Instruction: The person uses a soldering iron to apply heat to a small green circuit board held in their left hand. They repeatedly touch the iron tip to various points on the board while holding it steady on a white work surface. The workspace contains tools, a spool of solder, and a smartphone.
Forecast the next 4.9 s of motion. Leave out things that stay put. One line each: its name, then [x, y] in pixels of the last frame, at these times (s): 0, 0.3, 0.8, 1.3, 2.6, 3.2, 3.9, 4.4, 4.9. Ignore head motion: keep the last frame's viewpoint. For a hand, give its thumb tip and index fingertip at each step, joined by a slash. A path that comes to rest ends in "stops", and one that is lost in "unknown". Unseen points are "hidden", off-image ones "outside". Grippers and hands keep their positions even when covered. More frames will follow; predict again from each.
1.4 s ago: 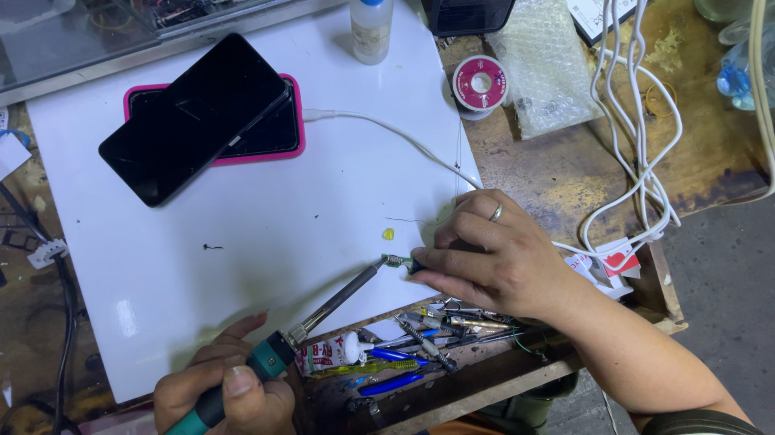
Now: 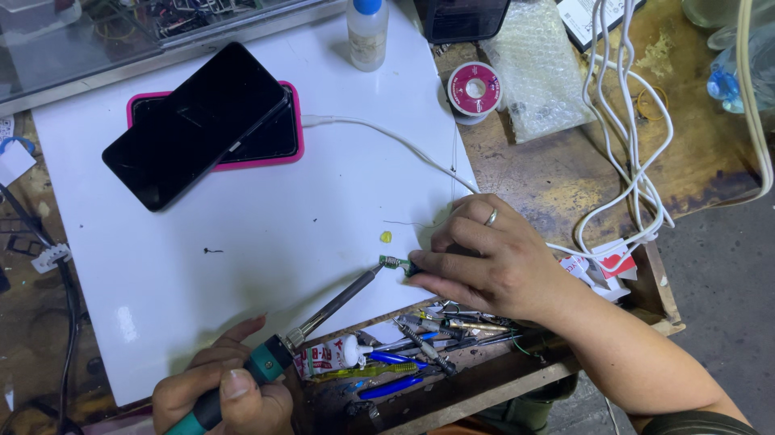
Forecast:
teal and black soldering iron: [272, 356] [271, 354] [285, 352] [293, 356] stops
left hand: [230, 361]/[219, 364] [233, 360]/[217, 363] [245, 363]/[226, 360] [255, 363]/[236, 364] [271, 363]/[239, 364] [258, 361]/[238, 361] [258, 362]/[239, 360] [267, 362]/[242, 361] [266, 360]/[241, 358]

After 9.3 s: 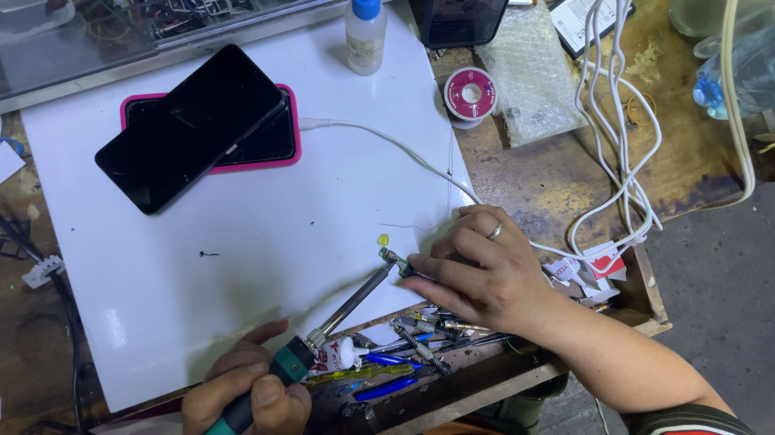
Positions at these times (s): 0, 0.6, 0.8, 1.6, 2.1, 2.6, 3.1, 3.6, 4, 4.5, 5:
teal and black soldering iron: [294, 359] [270, 361] [266, 344] [246, 297] [256, 302] [246, 294] [253, 289] [258, 293] [262, 290] [262, 288] [236, 313]
small green circuit board: [396, 260] [400, 260] [403, 261] [403, 275] [402, 271] [397, 272] stops
left hand: [265, 372]/[238, 362] [222, 365]/[216, 355] [221, 347]/[223, 345] [202, 279]/[207, 285] [212, 281]/[217, 288] [204, 278]/[209, 286] [213, 264]/[215, 275] [218, 270]/[221, 282] [229, 261]/[225, 275] [230, 260]/[227, 278] [205, 324]/[210, 308]
right hand: [409, 286]/[415, 261] [415, 284]/[420, 260] [418, 286]/[422, 262] [429, 286]/[418, 261] [420, 285]/[416, 256] [421, 282]/[412, 259] [422, 277]/[401, 260] stops

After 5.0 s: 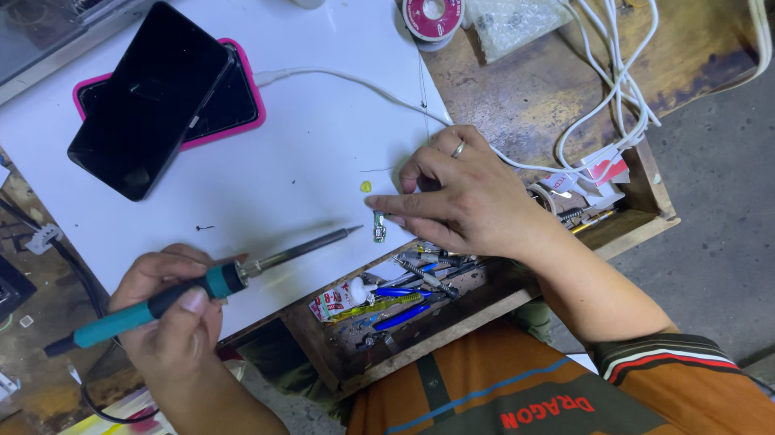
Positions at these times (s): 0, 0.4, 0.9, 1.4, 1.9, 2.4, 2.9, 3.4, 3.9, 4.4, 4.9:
teal and black soldering iron: [228, 279] [250, 286] [254, 283] [256, 283] [251, 284] [241, 286] [234, 282] [251, 281] stops
left hand: [198, 293]/[201, 277] [227, 297]/[227, 283] [234, 295]/[231, 280] [234, 294]/[228, 280] [230, 293]/[222, 281] [214, 297]/[211, 284] [207, 298]/[205, 280] [229, 290]/[224, 279] [228, 289]/[226, 278] [226, 290]/[222, 280] [231, 286]/[227, 279]

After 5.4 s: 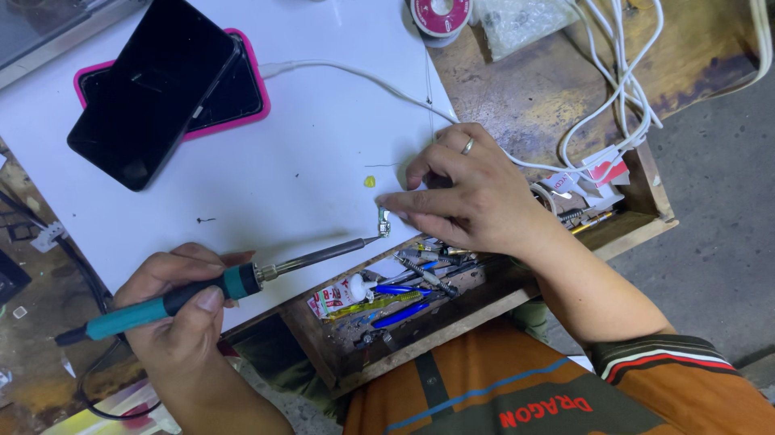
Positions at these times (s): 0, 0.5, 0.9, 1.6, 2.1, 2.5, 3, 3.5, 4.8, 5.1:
teal and black soldering iron: [242, 280] [241, 279] [230, 241] [278, 265] [277, 265] [266, 267] [246, 269] [247, 294] [256, 292] [257, 294]
left hand: [218, 289]/[218, 278] [208, 287]/[211, 272] [224, 276]/[207, 258] [264, 283]/[246, 274] [264, 282]/[246, 274] [251, 284]/[236, 279] [222, 292]/[214, 275] [215, 309]/[219, 297] [225, 306]/[228, 295] [226, 307]/[230, 295]
right hand: [408, 219]/[386, 206] [410, 218]/[389, 201] [408, 194]/[394, 166] [406, 196]/[391, 164] [407, 198]/[391, 167] [410, 198]/[392, 167] [406, 214]/[390, 191] [397, 220]/[386, 193] [391, 219]/[391, 199] [392, 220]/[390, 199]

